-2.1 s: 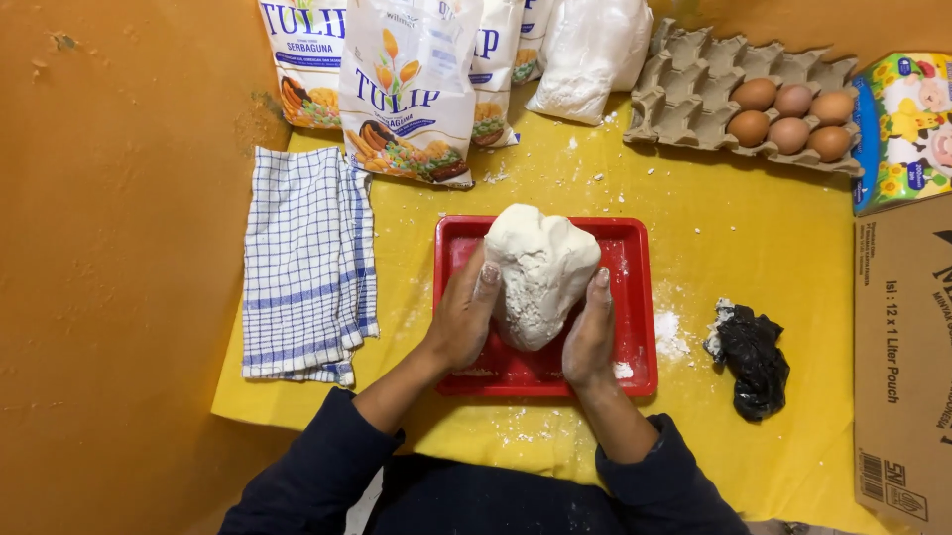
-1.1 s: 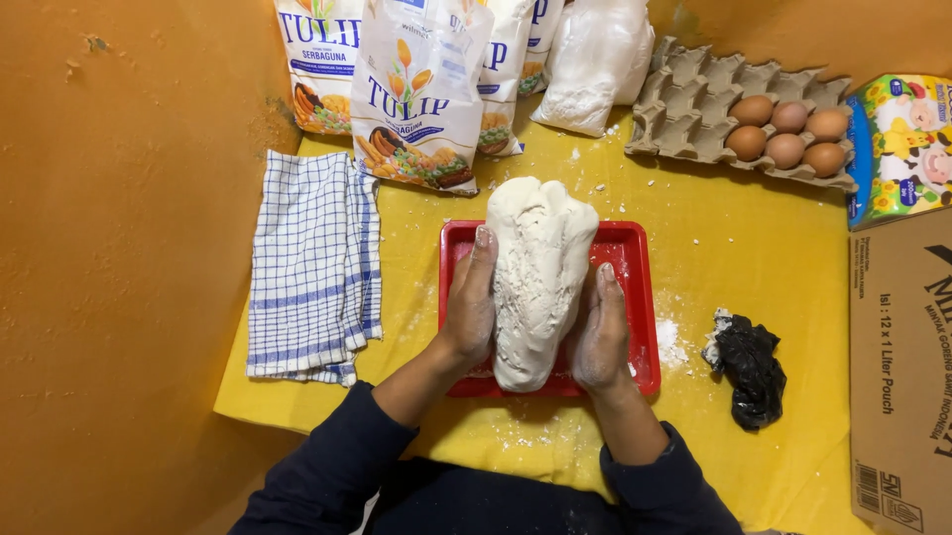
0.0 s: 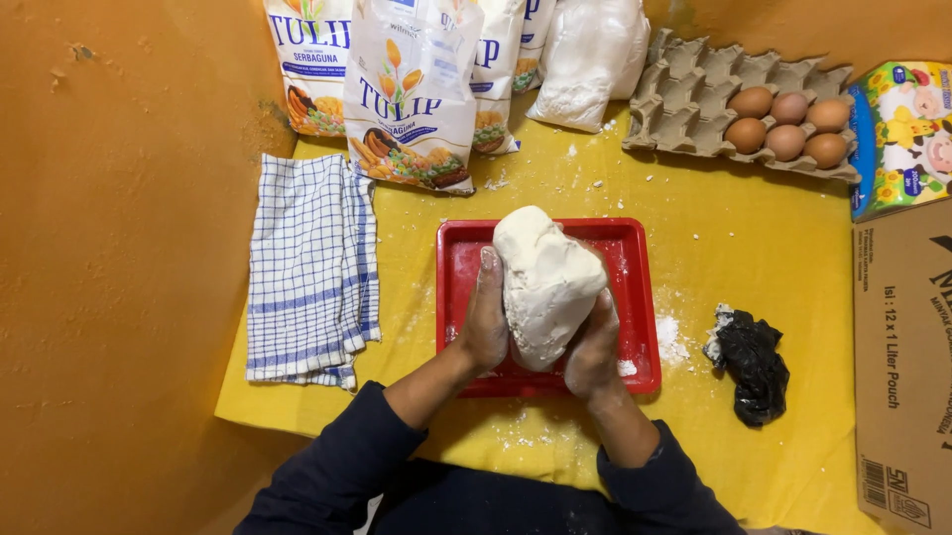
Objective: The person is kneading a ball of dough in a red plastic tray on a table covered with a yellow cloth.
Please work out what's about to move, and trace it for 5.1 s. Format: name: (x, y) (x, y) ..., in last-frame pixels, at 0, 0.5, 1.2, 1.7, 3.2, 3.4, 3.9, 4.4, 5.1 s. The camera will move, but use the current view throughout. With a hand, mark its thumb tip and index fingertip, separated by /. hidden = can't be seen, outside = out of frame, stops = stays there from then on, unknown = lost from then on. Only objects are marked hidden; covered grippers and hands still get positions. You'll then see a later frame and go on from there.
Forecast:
white dough lump: (546, 288) (539, 319) (534, 306) (548, 302) (543, 301) (543, 302) (543, 302) (553, 300) (555, 307)
left hand: (510, 253)/(571, 238) (494, 270)/(533, 209) (501, 289)/(507, 245) (534, 309)/(511, 271) (543, 283)/(531, 283) (548, 272)/(529, 286) (543, 261)/(530, 292) (527, 295)/(511, 248) (558, 271)/(530, 277)
right hand: (609, 289)/(555, 255) (601, 381)/(552, 247) (517, 334)/(544, 290) (564, 309)/(574, 268) (547, 283)/(553, 280) (547, 277)/(557, 280) (555, 278)/(562, 300) (601, 293)/(595, 267) (571, 285)/(585, 284)

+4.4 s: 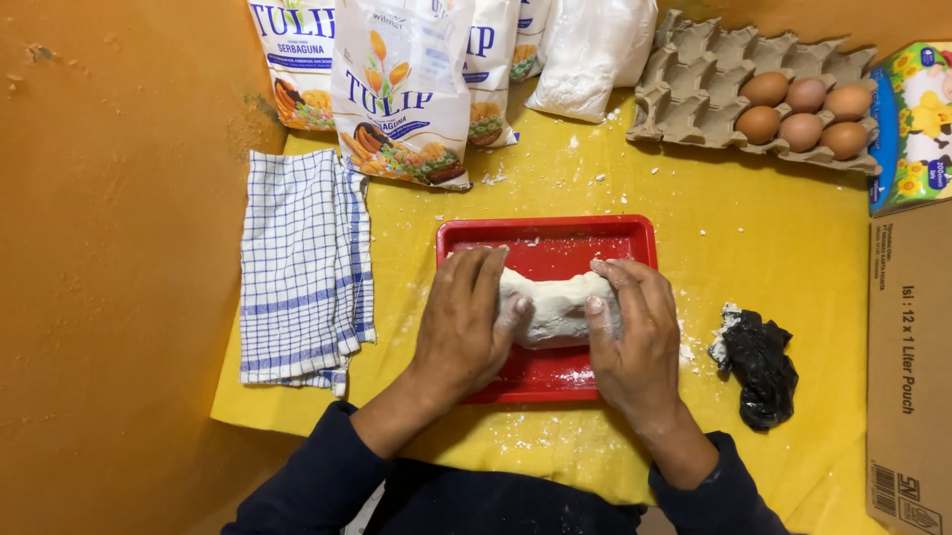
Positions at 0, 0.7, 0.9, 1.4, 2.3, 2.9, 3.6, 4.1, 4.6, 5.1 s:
white dough lump: (550, 306) (554, 311) (552, 324) (554, 304) (555, 313) (552, 331) (548, 334) (550, 321) (547, 328) (546, 338)
left hand: (524, 301)/(507, 252) (556, 276)/(528, 280) (552, 273)/(526, 290) (541, 309)/(528, 295) (575, 357)/(553, 295) (560, 375)/(542, 321) (518, 386)/(535, 304) (522, 341)/(513, 288) (506, 337)/(503, 319) (524, 372)/(531, 313)
right hand: (600, 301)/(596, 271) (571, 289)/(587, 285) (576, 294)/(580, 294) (561, 332)/(598, 298) (552, 335)/(563, 289) (542, 350)/(565, 329) (579, 377)/(587, 317) (581, 349)/(590, 303) (582, 340)/(591, 326) (563, 376)/(565, 322)

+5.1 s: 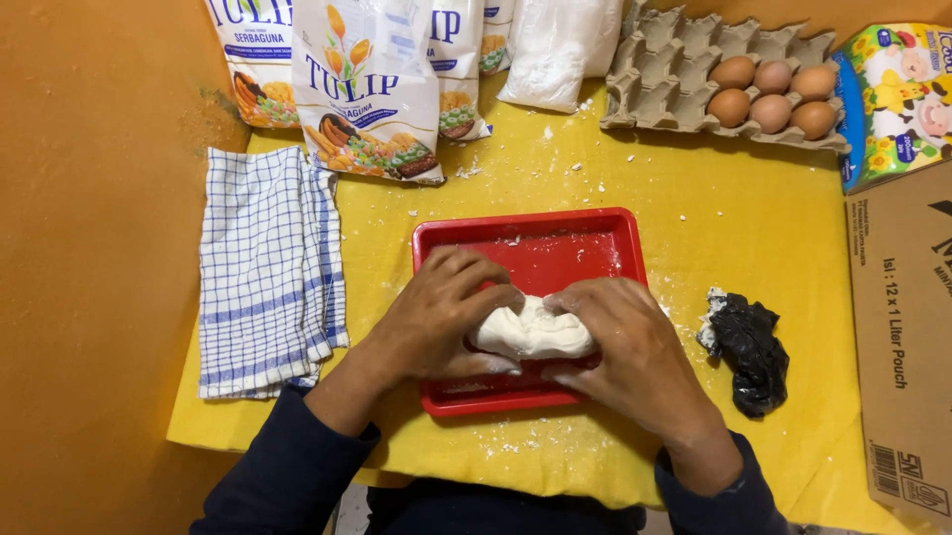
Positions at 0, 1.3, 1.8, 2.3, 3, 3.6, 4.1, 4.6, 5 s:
white dough lump: (533, 328) (539, 308) (532, 305) (534, 301) (533, 305) (536, 290) (534, 262) stops
left hand: (512, 367)/(515, 303) (540, 321)/(548, 304) (504, 368)/(523, 267) (495, 341)/(498, 289) (465, 358)/(492, 258) (476, 317)/(498, 256) (478, 271)/(504, 227) (473, 295)/(514, 226) (512, 314)/(516, 243)
right hand: (553, 369)/(551, 310) (548, 311)/(553, 293) (535, 366)/(561, 275) (558, 339)/(556, 286) (588, 348)/(591, 261) (571, 332)/(580, 258) (565, 302)/(577, 255) (561, 321)/(568, 230) (544, 316)/(559, 243)

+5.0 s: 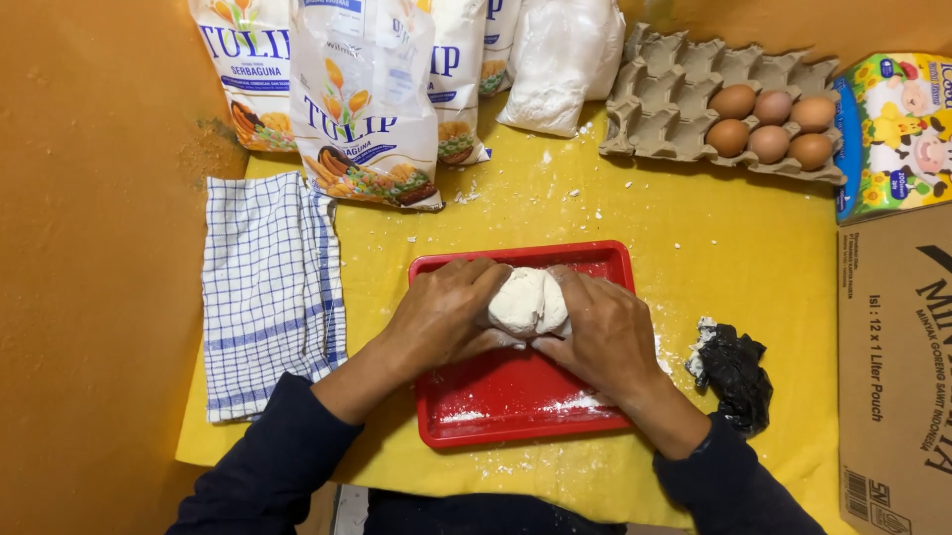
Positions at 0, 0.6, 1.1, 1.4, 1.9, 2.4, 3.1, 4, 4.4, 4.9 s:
white dough lump: (528, 302) (528, 301) (532, 303) (542, 308) (556, 351) (550, 355) (542, 362) (546, 341) (542, 358) (546, 348)
red plastic tray: (527, 343) (527, 343) (532, 350) (541, 381) (540, 367) stops
left hand: (506, 345)/(511, 277) (487, 368)/(504, 262) (487, 329)/(492, 270) (485, 311)/(494, 276) (474, 352)/(502, 315) (536, 417)/(498, 339) (527, 373)/(529, 298) (512, 276)/(558, 294) (523, 274)/(546, 326) (541, 334)/(543, 305)
right hand: (538, 344)/(554, 275) (559, 381)/(559, 263) (569, 360)/(575, 258) (601, 360)/(580, 275) (633, 363)/(596, 317) (642, 349)/(619, 302) (556, 384)/(567, 306) (583, 296)/(555, 298) (586, 304)/(552, 329) (548, 370)/(562, 287)

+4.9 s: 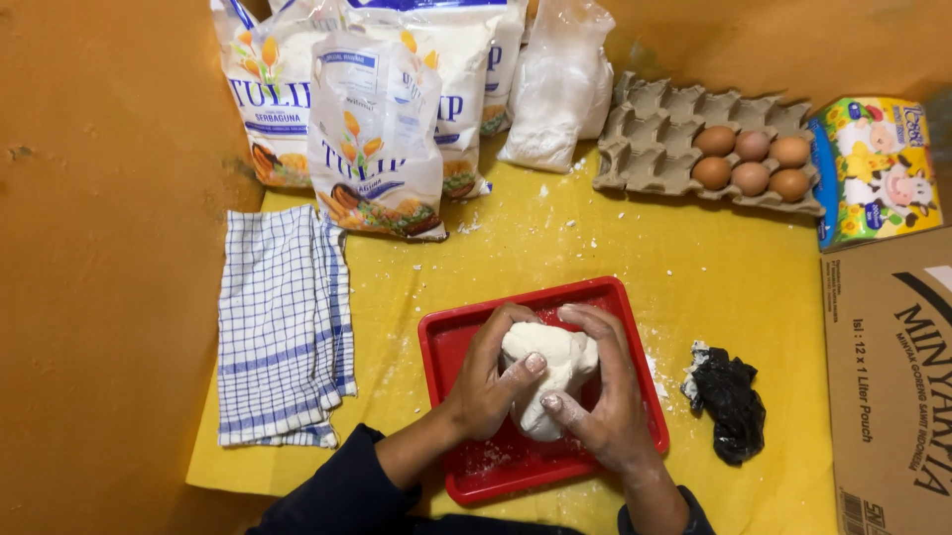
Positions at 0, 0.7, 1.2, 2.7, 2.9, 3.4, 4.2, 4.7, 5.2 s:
white dough lump: (546, 374) (546, 380) (538, 378) (545, 347) (550, 354) (567, 382) (563, 384) (544, 385) (546, 411)
left hand: (540, 362)/(542, 334) (535, 377)/(541, 329) (519, 350)/(524, 328) (550, 417)/(504, 297) (552, 411)/(509, 303) (550, 394)/(550, 332) (544, 339)/(549, 393) (506, 338)/(541, 330) (531, 353)/(534, 391)
right hand: (547, 396)/(560, 317) (573, 390)/(568, 337) (514, 455)/(582, 321) (564, 408)/(582, 315) (617, 381)/(603, 323) (628, 387)/(588, 336) (635, 359)/(571, 340) (605, 410)/(573, 347) (597, 378)/(562, 382)

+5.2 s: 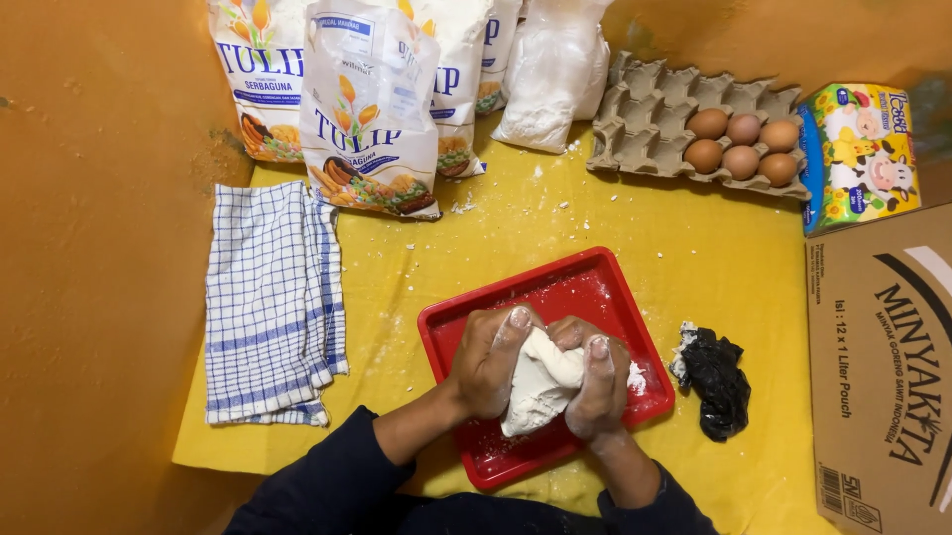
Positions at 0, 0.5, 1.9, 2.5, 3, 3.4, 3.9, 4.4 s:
white dough lump: (541, 377) (543, 362) (567, 397) (545, 326) (543, 356) (544, 330) stops
red plastic tray: (544, 367) (544, 367) (552, 377) (544, 341) (538, 338) (540, 330) stops
left hand: (527, 319)/(529, 358) (525, 275)/(552, 278) (500, 364)/(501, 356) (464, 268)/(489, 266) (530, 431)/(524, 352) (506, 352)/(523, 312) (532, 347)/(524, 316) (508, 314)/(510, 321)
right hand: (593, 345)/(557, 351) (619, 299)/(572, 288) (626, 313)/(548, 359) (527, 331)/(554, 325) (560, 420)/(561, 356) (550, 372)/(570, 311) (566, 351)/(569, 338) (537, 403)/(569, 298)

